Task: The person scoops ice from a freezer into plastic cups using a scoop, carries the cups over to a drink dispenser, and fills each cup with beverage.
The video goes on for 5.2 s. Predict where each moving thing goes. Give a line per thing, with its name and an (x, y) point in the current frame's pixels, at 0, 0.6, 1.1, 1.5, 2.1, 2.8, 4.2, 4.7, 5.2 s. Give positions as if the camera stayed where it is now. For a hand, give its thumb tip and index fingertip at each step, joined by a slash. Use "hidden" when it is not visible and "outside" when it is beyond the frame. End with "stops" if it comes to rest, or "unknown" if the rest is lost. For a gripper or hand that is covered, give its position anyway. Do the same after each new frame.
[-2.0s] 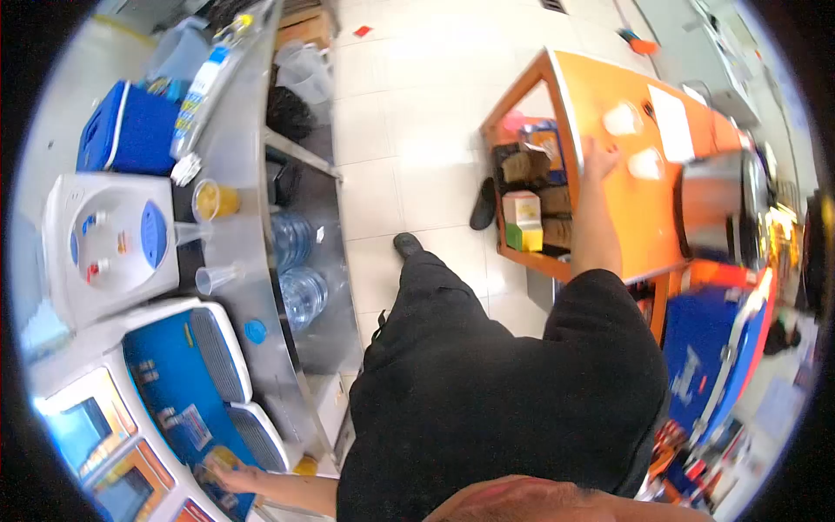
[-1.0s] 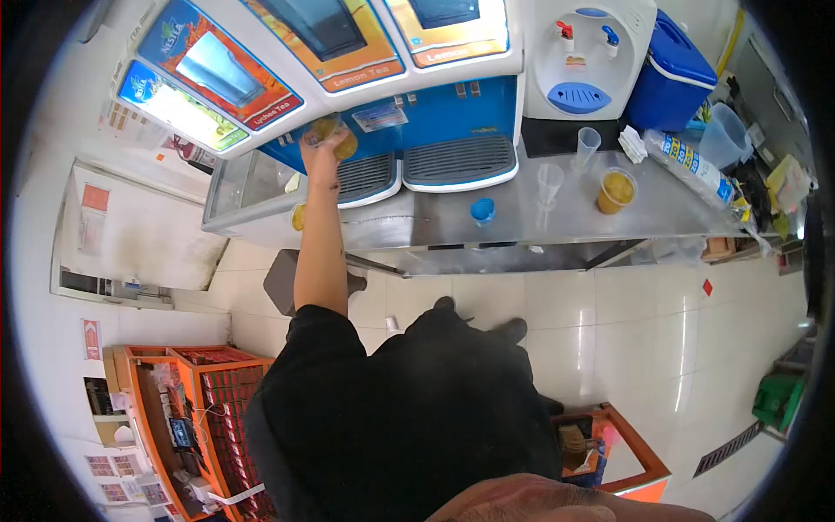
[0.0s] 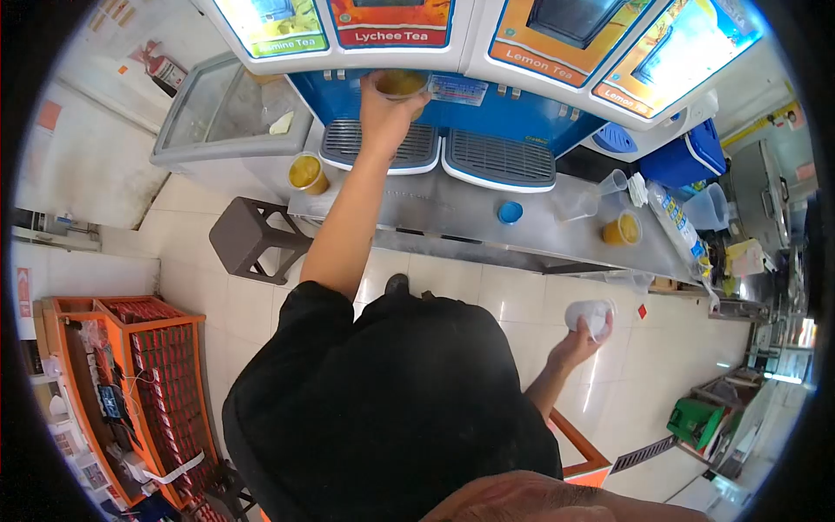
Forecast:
clear plastic cup of tea: (401, 87) (402, 86) (402, 89) (401, 89) (400, 86) (338, 162) (239, 124) (244, 115) (248, 117)
clear plastic cup with ice: (588, 318) (570, 305) (570, 307) (570, 308) (561, 295) (411, 116) (358, 89) stops
left hand: (429, 94)/(390, 72) (426, 95)/(388, 71) (427, 99)/(419, 82) (426, 97)/(415, 82) (424, 99)/(411, 71) (360, 185)/(326, 146) (250, 119)/(231, 121) (256, 113)/(235, 116) (257, 299)/(240, 295)
right hand: (583, 320)/(609, 312) (563, 308)/(591, 297) (561, 310)/(590, 299) (562, 311)/(590, 300) (551, 299)/(579, 283) (397, 132)/(446, 105) (381, 93)/(410, 74) (380, 95)/(399, 77) (365, 88)/(397, 66)

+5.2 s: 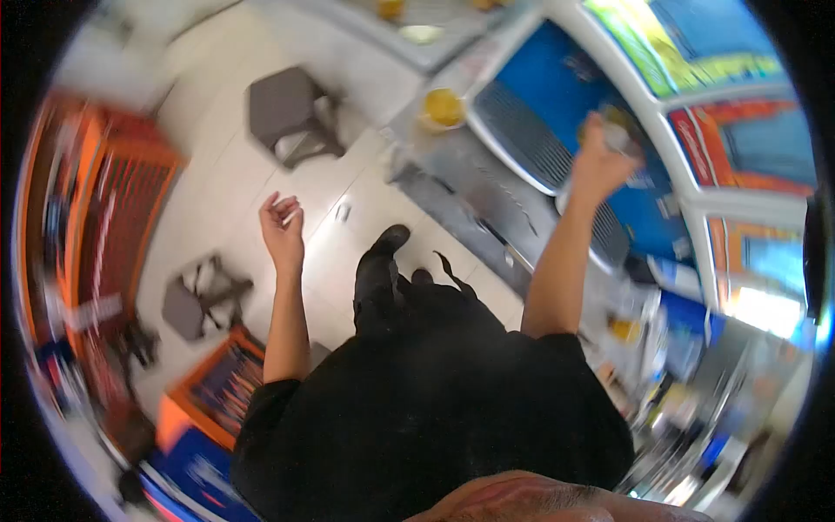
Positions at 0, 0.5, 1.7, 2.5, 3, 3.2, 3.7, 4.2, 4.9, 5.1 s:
clear plastic cup with ice: (611, 134) (594, 60) hidden hidden (610, 127) (611, 133) (611, 136) (608, 136) (609, 186) (614, 245)
clear plastic cup with ice: hidden outside (396, 521) outside (261, 420) (247, 355) (321, 204) (390, 196) (508, 202) (616, 218)
left hand: (299, 209)/(279, 192) (390, 428)/(377, 431) (390, 512)/(405, 518) outside (267, 404)/(240, 403) (259, 340)/(224, 326) (331, 213)/(296, 159) (377, 210)/(347, 159) (462, 202)/(440, 138) (554, 199)/(544, 139)
right hand: (592, 115)/(626, 125) (568, 70)/(601, 69) (578, 85)/(600, 97) (593, 70)/(601, 69) (597, 130)/(626, 132) (598, 132)/(627, 138) (598, 130)/(632, 139) (598, 133)/(635, 143) (594, 192)/(629, 194) (602, 247)/(635, 251)

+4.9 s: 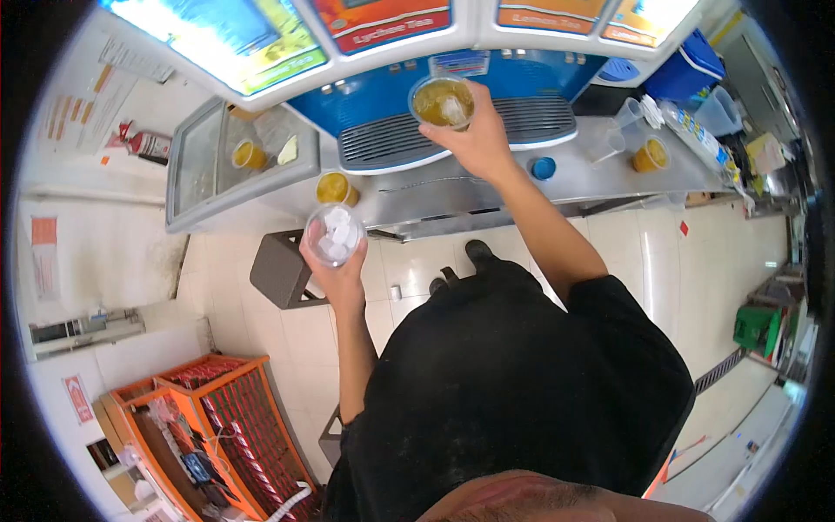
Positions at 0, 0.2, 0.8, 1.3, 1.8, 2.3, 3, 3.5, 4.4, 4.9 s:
clear plastic cup with ice: (442, 103) (513, 125) (594, 172) (591, 166) stops
clear plastic cup with ice: (335, 235) (383, 156) (412, 80) (413, 78) (416, 82) (409, 77) (412, 71) (403, 76) stops
left hand: (364, 241)/(315, 223) (412, 167)/(361, 147) (444, 90)/(389, 73) (443, 80)/(384, 63) (440, 84)/(390, 66) (442, 81)/(387, 59) (437, 84)/(385, 67) (437, 86)/(386, 68) (441, 81)/(385, 60) (441, 82)/(386, 61)
right hand: (422, 130)/(458, 87) (491, 144)/(528, 108) (578, 172)/(605, 166) (571, 171)/(605, 163) (555, 268)/(569, 263) (536, 288)/(535, 284) (530, 258)/(534, 256) (607, 218)/(578, 185) (753, 352)/(753, 287) (745, 361)/(746, 286)

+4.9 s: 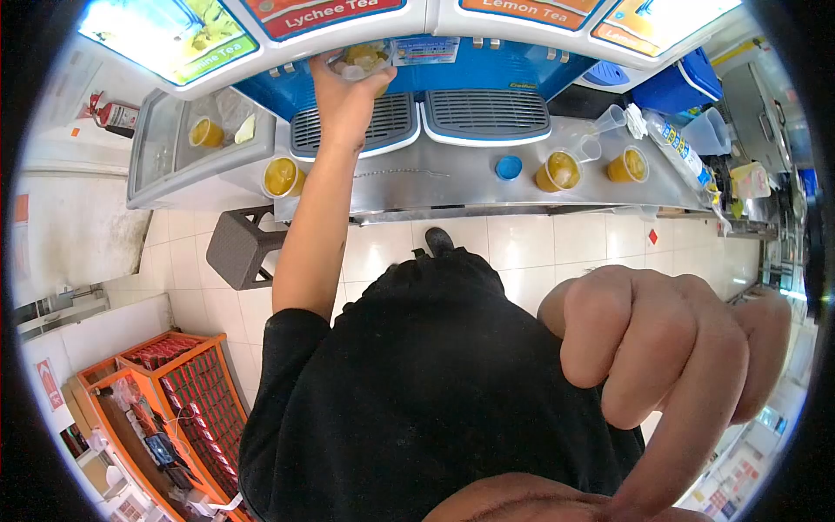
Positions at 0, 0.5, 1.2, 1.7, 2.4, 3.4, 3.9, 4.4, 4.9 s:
clear plastic cup with ice: (360, 61) (360, 61) (361, 60) (359, 60) (364, 67) (375, 111) (359, 68) (357, 64) (356, 73)
left hand: (396, 71)/(340, 44) (395, 71)/(339, 45) (395, 69)/(341, 45) (397, 69)/(346, 42) (400, 76)/(342, 54) (411, 129)/(356, 96) (392, 80)/(336, 59) (391, 70)/(335, 49) (394, 87)/(335, 63)
right hand: (670, 503)/(707, 417) outside/(704, 423) (672, 494)/(720, 407) (678, 474)/(723, 390) (709, 235)/(717, 197) (541, 180)/(567, 167) (544, 179)/(568, 167) (543, 180)/(568, 168) (541, 176)/(570, 161)

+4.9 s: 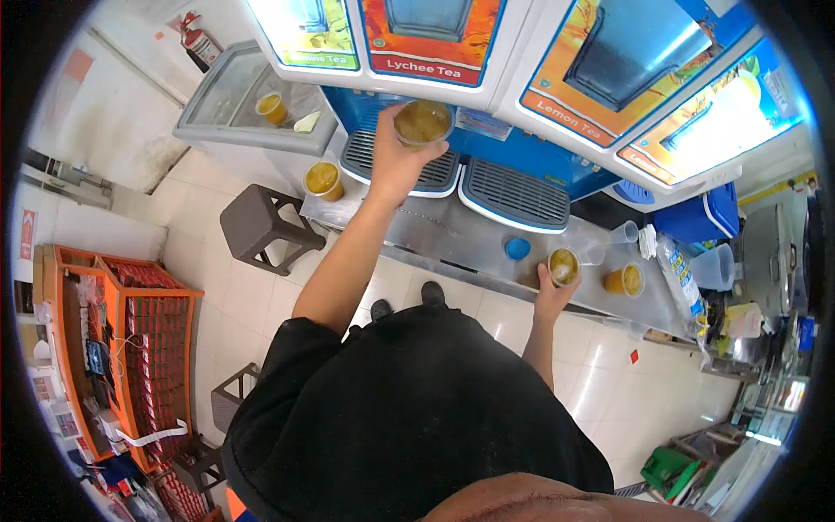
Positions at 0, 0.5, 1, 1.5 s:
clear plastic cup with ice: (562, 268) (555, 275) (424, 248) (217, 293)
clear plastic cup with ice: (423, 123) (375, 188) (242, 312) (182, 413)
left hand: (448, 147)/(409, 107) (401, 214)/(359, 170) (266, 318)/(229, 298) (190, 407)/(176, 413)
right hand: (542, 265)/(573, 260) (534, 276)/(562, 265) (394, 276)/(409, 235) (197, 336)/(183, 307)

